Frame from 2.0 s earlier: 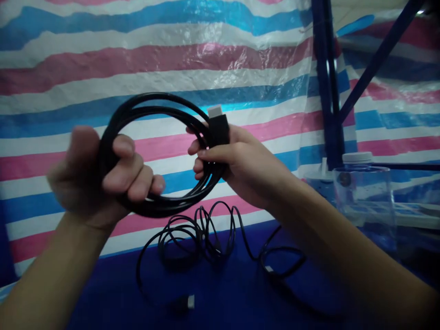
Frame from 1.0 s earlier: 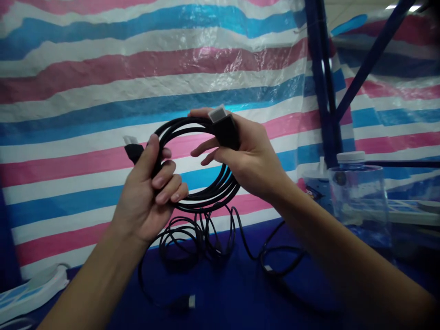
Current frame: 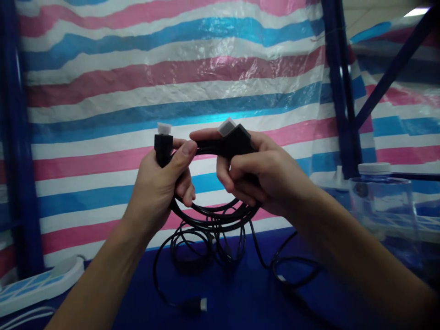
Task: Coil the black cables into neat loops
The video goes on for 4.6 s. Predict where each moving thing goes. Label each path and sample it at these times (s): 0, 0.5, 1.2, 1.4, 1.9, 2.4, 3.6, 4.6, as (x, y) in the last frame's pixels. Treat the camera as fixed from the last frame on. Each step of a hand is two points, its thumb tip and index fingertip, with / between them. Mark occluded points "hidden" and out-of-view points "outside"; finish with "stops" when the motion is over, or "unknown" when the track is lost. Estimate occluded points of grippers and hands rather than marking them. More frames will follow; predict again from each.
black HDMI cable: (210, 183) (212, 214) (219, 198) (215, 205) (237, 148) (199, 169) (187, 204) (195, 203)
left hand: (200, 139)/(201, 149) (201, 146)/(200, 183) (185, 135)/(204, 160) (188, 138)/(217, 158) (174, 127)/(206, 127) (192, 149)/(194, 163) (180, 168)/(186, 171) (188, 168)/(190, 172)
right hand: (230, 174)/(194, 137) (213, 185)/(198, 171) (224, 176)/(191, 166) (220, 174)/(189, 159) (250, 141)/(253, 125) (227, 162)/(209, 148) (191, 196)/(186, 188) (204, 193)/(201, 185)

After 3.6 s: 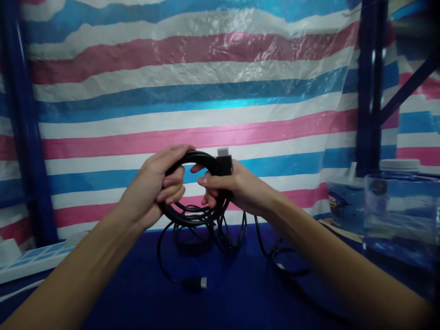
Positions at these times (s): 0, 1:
black HDMI cable: (195, 188) (203, 188)
left hand: (189, 150)/(195, 155) (198, 150)/(199, 155)
right hand: (199, 181)/(194, 173) (212, 179)/(209, 171)

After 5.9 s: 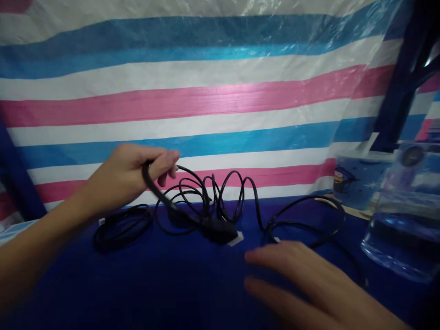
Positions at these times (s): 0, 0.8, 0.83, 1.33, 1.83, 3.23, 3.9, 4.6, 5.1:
black HDMI cable: (180, 197) (173, 163) (173, 162) (202, 156) (193, 126) (177, 102) (166, 140) (166, 122) (166, 101)
tangled black cable: (228, 200) (228, 200) (228, 200) (228, 200) (228, 200) (228, 200) (228, 200) (228, 199) (222, 221)
left hand: (178, 154)/(171, 179) (164, 85)/(162, 106) (171, 101)/(168, 115) (209, 93)/(196, 114) (141, 32)/(149, 68) (206, 106)/(196, 116) (189, 135)/(179, 144) unknown

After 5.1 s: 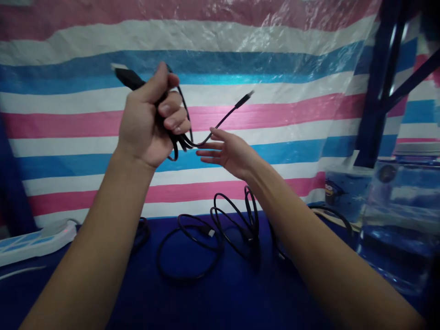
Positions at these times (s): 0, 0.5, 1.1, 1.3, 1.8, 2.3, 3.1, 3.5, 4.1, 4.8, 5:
black HDMI cable: (175, 124) (198, 159) (213, 170) (210, 153) (211, 157) (217, 149) (218, 117) (211, 118) (218, 139) (160, 63) (221, 74)
left hand: (159, 65)/(177, 82) (210, 132)/(201, 147) (220, 155)/(217, 167) (198, 144)/(200, 156) (209, 134)/(190, 143) (218, 130)/(198, 138) (178, 73)/(189, 109) (173, 83)/(180, 107) (194, 85)/(191, 116) (83, 42)/(125, 86) (164, 20)/(203, 78)
right hand: (210, 131)/(204, 137) (222, 145)/(197, 121) (213, 148)/(209, 147) (216, 135)/(217, 141) (215, 139)/(209, 137) (226, 128)/(227, 139) (248, 78)/(235, 44) (221, 77)/(224, 47) (222, 89)/(213, 99) unknown

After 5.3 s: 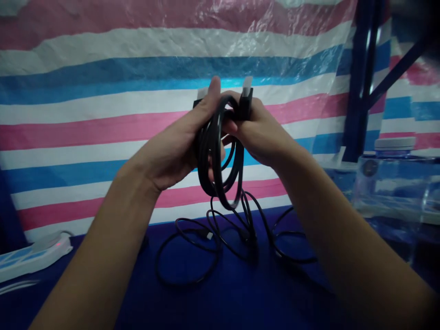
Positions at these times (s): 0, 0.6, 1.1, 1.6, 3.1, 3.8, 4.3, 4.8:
black HDMI cable: (221, 147) (231, 87) (226, 117) (194, 134) (206, 144) (202, 144) (201, 157) (200, 138)
left hand: (217, 71)/(231, 131) (240, 96)/(255, 114) (258, 101)/(213, 167) (190, 119)/(177, 139) (197, 118)/(197, 109) (207, 129)/(201, 121) (212, 133)/(209, 130) (192, 112)/(184, 123)
right hand: (217, 123)/(218, 120) (222, 119)/(227, 115) (225, 119)/(223, 95) (200, 140)/(200, 134) (211, 138)/(214, 133) (214, 132)/(212, 129) (211, 143)/(215, 142) (217, 106)/(223, 111)

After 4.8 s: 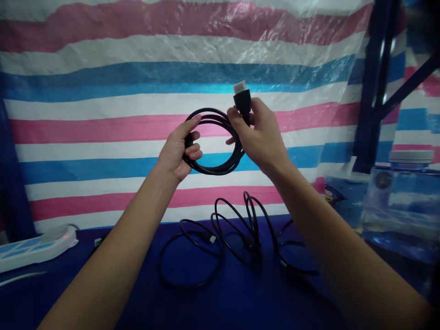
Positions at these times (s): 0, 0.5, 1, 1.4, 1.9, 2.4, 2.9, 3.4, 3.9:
black HDMI cable: (214, 141) (213, 150) (222, 152) (214, 151) (201, 158) (203, 163) (129, 207) (114, 240) (78, 253)
left hand: (204, 115)/(196, 126) (206, 111)/(201, 131) (208, 113)/(208, 132) (204, 114)/(205, 129) (206, 122)/(206, 137) (206, 152)/(205, 145) (123, 209)/(134, 198) (123, 217)/(127, 212) (192, 323)/(214, 252)
right hand: (230, 110)/(235, 116) (226, 126)/(227, 136) (227, 136)/(227, 139) (221, 137)/(226, 134) (224, 158)/(219, 146) (220, 164)/(212, 147) (139, 195)/(143, 191) (134, 217)/(142, 215) (217, 154)/(207, 157)

